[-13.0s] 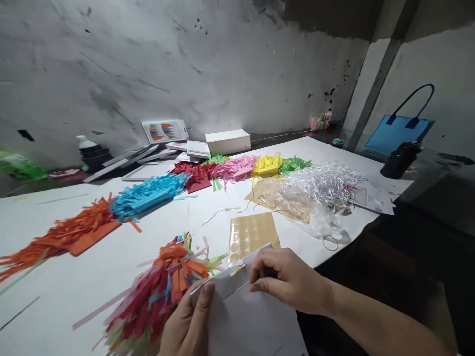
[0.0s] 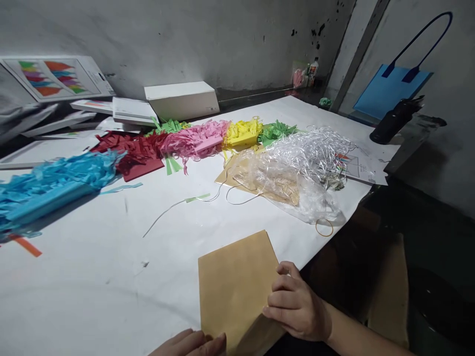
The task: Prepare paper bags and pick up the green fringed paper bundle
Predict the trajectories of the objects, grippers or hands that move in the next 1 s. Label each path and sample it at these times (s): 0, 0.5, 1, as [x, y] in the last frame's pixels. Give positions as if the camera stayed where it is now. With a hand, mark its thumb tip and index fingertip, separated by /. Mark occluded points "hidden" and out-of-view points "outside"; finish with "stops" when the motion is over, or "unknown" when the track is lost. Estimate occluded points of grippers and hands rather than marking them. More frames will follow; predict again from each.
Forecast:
tan sticker sheet: [237, 292] [240, 294] [198, 342]
right hand: [268, 310]/[264, 317] [285, 322]/[276, 332] outside

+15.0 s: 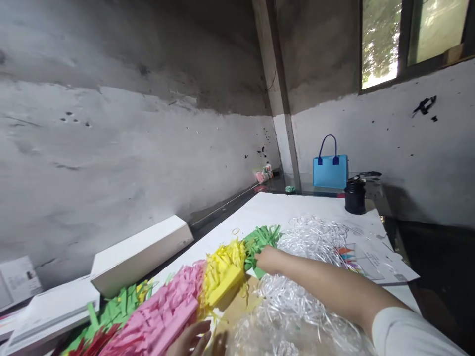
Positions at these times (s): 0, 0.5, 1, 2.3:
green fringed paper bundle: [260, 243] [248, 265] outside hidden
right hand: [258, 273]/[257, 267] [235, 242]/[229, 242] outside unknown

